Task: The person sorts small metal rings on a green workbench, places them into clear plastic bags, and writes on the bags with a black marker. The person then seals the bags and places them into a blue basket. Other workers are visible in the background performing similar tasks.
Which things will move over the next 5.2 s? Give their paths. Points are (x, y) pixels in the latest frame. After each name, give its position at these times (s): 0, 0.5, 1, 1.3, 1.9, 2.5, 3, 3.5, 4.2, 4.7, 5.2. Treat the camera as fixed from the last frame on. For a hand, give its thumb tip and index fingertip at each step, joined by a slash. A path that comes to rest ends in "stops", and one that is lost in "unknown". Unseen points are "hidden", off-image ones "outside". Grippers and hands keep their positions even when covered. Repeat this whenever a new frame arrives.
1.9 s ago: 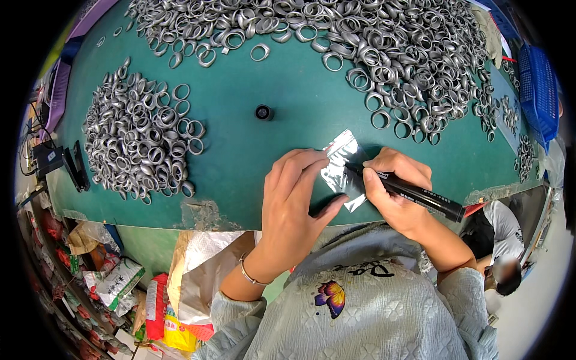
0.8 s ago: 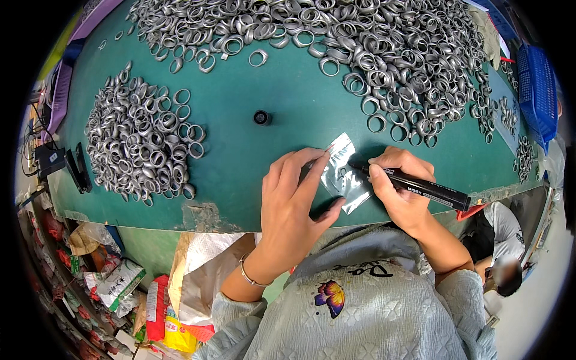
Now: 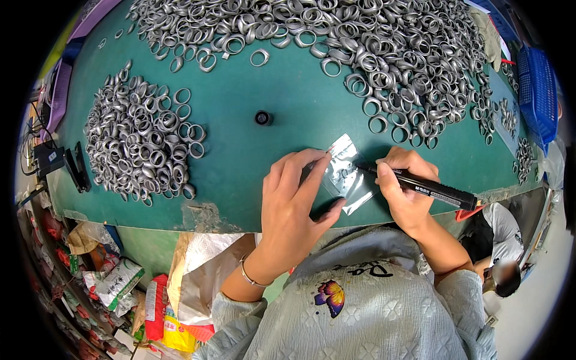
black marker: (420, 185) (412, 186) (414, 184) (423, 181) (418, 185) (433, 167) (451, 196) (456, 215) (460, 219) (452, 234) (461, 269)
black marker cap: (263, 118) (263, 118) (263, 118) (263, 118) (263, 118) (263, 118) (263, 118) (371, 243) (391, 238) (399, 243) (415, 277)
right hand: (375, 168)/(384, 170) (366, 172)/(375, 170) (369, 168)/(375, 169) (377, 161)/(383, 165) (375, 165)/(383, 169) (392, 154)/(395, 164) (427, 184)/(423, 193) (442, 208)/(433, 215) (443, 218)/(437, 220) (425, 237)/(429, 232) (433, 288)/(425, 283)

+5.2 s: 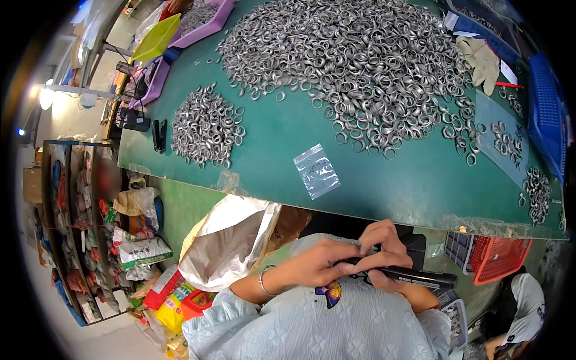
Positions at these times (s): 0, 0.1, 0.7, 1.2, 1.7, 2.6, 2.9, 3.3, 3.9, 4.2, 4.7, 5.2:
black marker: (409, 275) (410, 275) (415, 217) (384, 222) (386, 235) (439, 290) (460, 290) (483, 272) (498, 244) (498, 237) (496, 227) (508, 188)
black marker cap: (353, 262) (352, 260) (368, 226) (369, 178) (364, 178) (407, 237) (433, 238) (459, 222) (478, 199) (479, 191) (503, 186) (523, 160)
small clear zip bag: (317, 171) (317, 171) (317, 171) (323, 170) (332, 184) (391, 230) (423, 223) (452, 200) (467, 172) (470, 166) (473, 125) (480, 58)
left hand: (353, 271)/(363, 259) (355, 270)/(365, 260) (357, 246)/(368, 223) (310, 164)/(301, 157) (304, 181)/(311, 173) (354, 206)/(363, 197) (400, 193)/(403, 186) (443, 166)/(435, 165) (461, 137)/(457, 135) (463, 137)/(458, 132) (464, 102)/(457, 104) (474, 48)/(473, 49)
right hand: (362, 273)/(355, 265) (362, 269)/(352, 264) (377, 220)/(372, 220) (372, 198)/(371, 185) (356, 205)/(373, 162) (420, 242)/(412, 234) (447, 240)/(435, 235) (471, 222)/(457, 222) (484, 198)/(470, 201) (482, 191)/(471, 190) (493, 193)/(492, 185) (504, 175)/(514, 158)

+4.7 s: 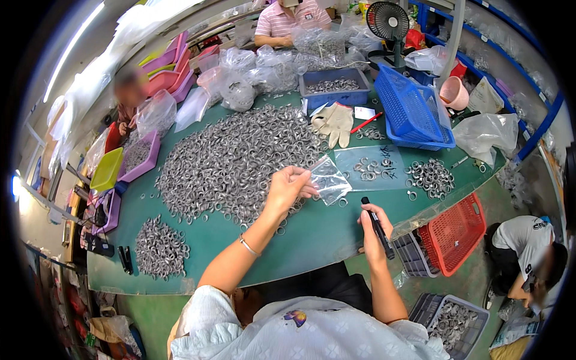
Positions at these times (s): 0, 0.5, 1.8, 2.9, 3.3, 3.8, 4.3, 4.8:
black marker: (378, 229) (379, 202) (469, 163) (451, 163) stops
black marker cap: (365, 202) (382, 174) (472, 150) (451, 154) stops
small clear zip bag: (328, 180) (336, 119) (346, 119) (344, 112) (358, 131) (358, 161) (355, 171) (350, 171)
left hand: (310, 171)/(310, 174) (327, 116)/(328, 117) (336, 108)/(338, 108) (336, 99)/(340, 100) (345, 120)/(350, 120) (354, 158)/(359, 156) (351, 165)/(357, 164) (341, 160)/(350, 160)
right hand: (365, 211)/(363, 207) (377, 192)/(376, 175) (463, 161)/(469, 172) (413, 177)/(416, 179) (391, 167)/(394, 152) (369, 159)/(362, 158) (367, 176)/(359, 173) (358, 179)/(356, 167)

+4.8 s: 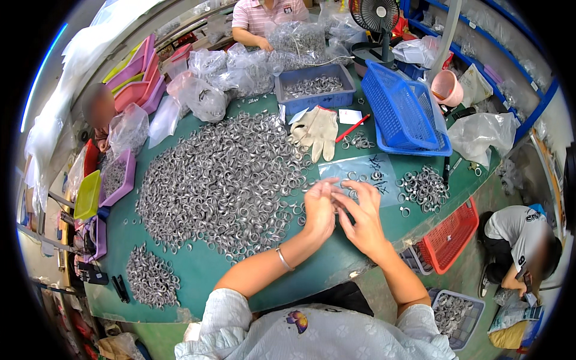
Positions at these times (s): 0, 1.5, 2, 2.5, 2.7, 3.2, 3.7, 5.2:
small clear zip bag: (337, 198) (359, 213) (365, 220) (421, 169) (441, 146) (432, 140) hidden hidden
blue plastic basket: (404, 108) (404, 108) (404, 108) (404, 108) (407, 104) (400, 94) (409, 106) (405, 105)
left hand: (326, 180)/(336, 179) (356, 205)/(366, 213) (360, 210)/(370, 220) (383, 160)/(374, 162) (398, 114)/(383, 124) (381, 89)/(384, 97) (397, 111)/(394, 124) (214, 299)/(204, 292)
right hand: (346, 206)/(344, 194) (362, 217)/(363, 207) (366, 222)/(369, 210) (426, 173)/(426, 169) (441, 147)/(443, 146) (434, 144)/(439, 146) (473, 173)/(475, 171) (344, 232)/(345, 231)

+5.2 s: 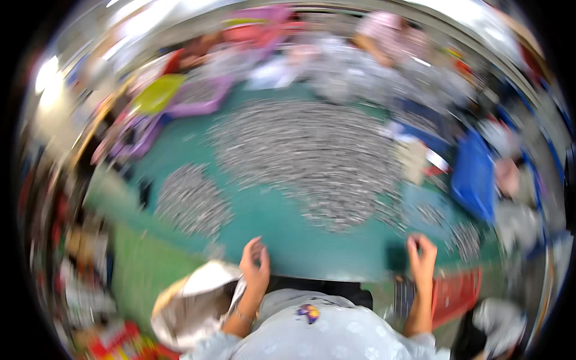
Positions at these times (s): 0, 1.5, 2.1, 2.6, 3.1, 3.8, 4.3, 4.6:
black marker: hidden (519, 208) (419, 244) (419, 231) (420, 244) stops
black marker cap: hidden (508, 196) (402, 252) hidden hidden hidden hidden hidden
left hand: (262, 250)/(257, 238) (315, 252)/(314, 238) (402, 259)/(403, 244) (273, 230)/(267, 217) (186, 185)/(183, 181) (145, 138)/(145, 131) (145, 131)/(145, 130) (142, 132)/(143, 133)
right hand: (414, 242)/(413, 242) (531, 214)/(529, 212) (424, 237)/(419, 238) (416, 234)/(425, 232) (376, 228)/(381, 221) (293, 254)/(297, 239) (300, 252)/(304, 238) (295, 249)/(296, 233)

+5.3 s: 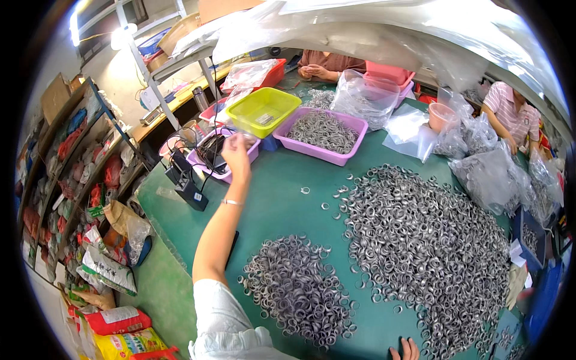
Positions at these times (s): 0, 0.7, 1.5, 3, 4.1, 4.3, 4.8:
small clear zip bag: (244, 141) outside outside outside stops
left hand: (242, 138)/(243, 136) (402, 358)/(399, 356) outside outside (379, 357)/(382, 349) outside outside
right hand: outside/(392, 349) outside outside outside stops

